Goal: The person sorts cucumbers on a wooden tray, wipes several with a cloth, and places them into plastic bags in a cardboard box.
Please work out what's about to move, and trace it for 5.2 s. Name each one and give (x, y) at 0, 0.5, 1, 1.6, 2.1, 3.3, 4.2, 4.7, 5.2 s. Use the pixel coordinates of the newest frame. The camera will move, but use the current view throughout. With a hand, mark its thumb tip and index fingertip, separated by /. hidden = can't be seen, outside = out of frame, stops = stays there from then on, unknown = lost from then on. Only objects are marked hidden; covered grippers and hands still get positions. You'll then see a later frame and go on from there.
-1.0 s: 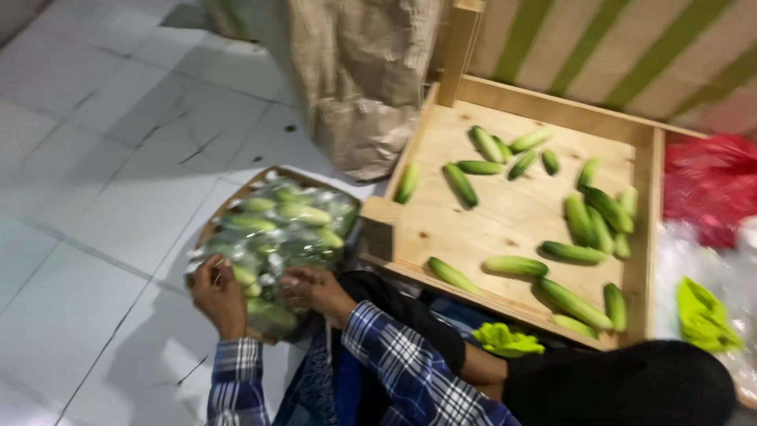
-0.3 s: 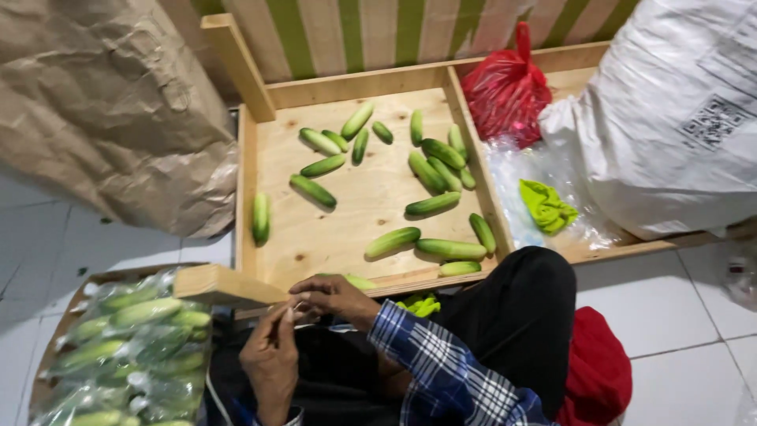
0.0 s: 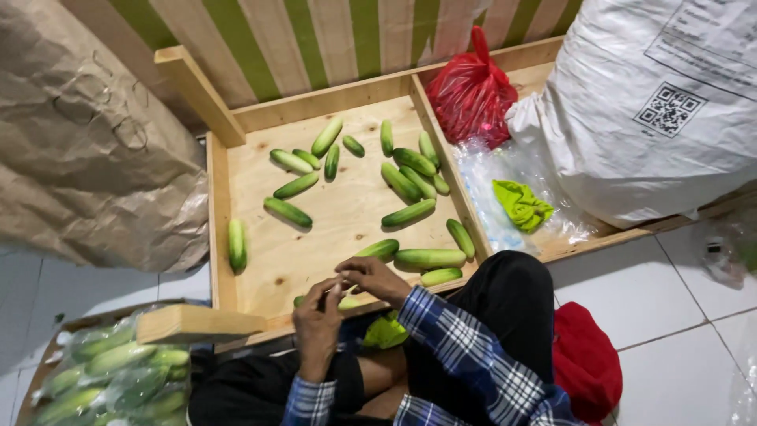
lime green cloth: (386, 330) (386, 330) (386, 330) (386, 330) (386, 330) (392, 332) (342, 330) (352, 297) (372, 277)
dark-tipped green cucumber: (439, 181) (439, 181) (429, 191) (419, 201) (387, 220) (333, 285) (346, 280) (368, 305) (381, 330)
green cucumber: (408, 214) (408, 214) (408, 218) (409, 218) (399, 246) stops
dark green cucumber: (414, 161) (414, 161) (414, 161) (410, 168) (418, 182) stops
left hand: (336, 286)/(342, 280) (410, 230)/(412, 219) (414, 239)/(416, 220) (406, 240)/(407, 222) (383, 223)/(381, 219) (320, 276)/(330, 271) (328, 278)/(335, 253) (347, 290)/(352, 266) (361, 305)/(374, 280)
right hand: (342, 274)/(335, 272) (434, 207)/(438, 202) (426, 204)/(433, 180) (416, 211)/(424, 215) (398, 237)/(392, 228) (394, 329)/(388, 322) (359, 344)/(345, 323) (370, 307)/(357, 278) (380, 280)/(373, 252)

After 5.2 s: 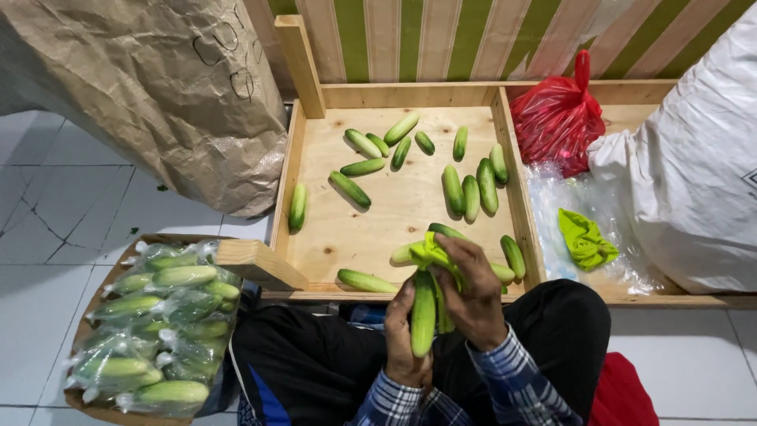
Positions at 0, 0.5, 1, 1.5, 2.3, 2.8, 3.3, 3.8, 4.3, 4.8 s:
lime green cloth: (434, 258) (436, 272) (413, 340) (407, 349) (441, 277) (415, 322) (398, 358) (398, 347) (428, 252) (410, 300)
dark-tipped green cucumber: (422, 314) (426, 325) (418, 302) (409, 303) (426, 316) (417, 293) (408, 300) (407, 298) (411, 314) (383, 301)
left hand: (411, 284)/(427, 265) (424, 293)/(421, 265) (403, 287)/(411, 262) (396, 286)/(402, 263) (420, 287)/(426, 266) (407, 282)/(412, 259) (394, 282)/(400, 263) (394, 280)/(402, 262) (407, 287)/(416, 266) (374, 284)/(380, 267)
right hand: (437, 265)/(439, 236) (446, 285)/(451, 257) (424, 348)/(424, 322) (414, 355)/(416, 333) (449, 292)/(458, 264) (433, 311)/(430, 307) (411, 369)/(409, 344) (393, 368)/(405, 339) (430, 258)/(436, 236) (420, 309)/(410, 292)

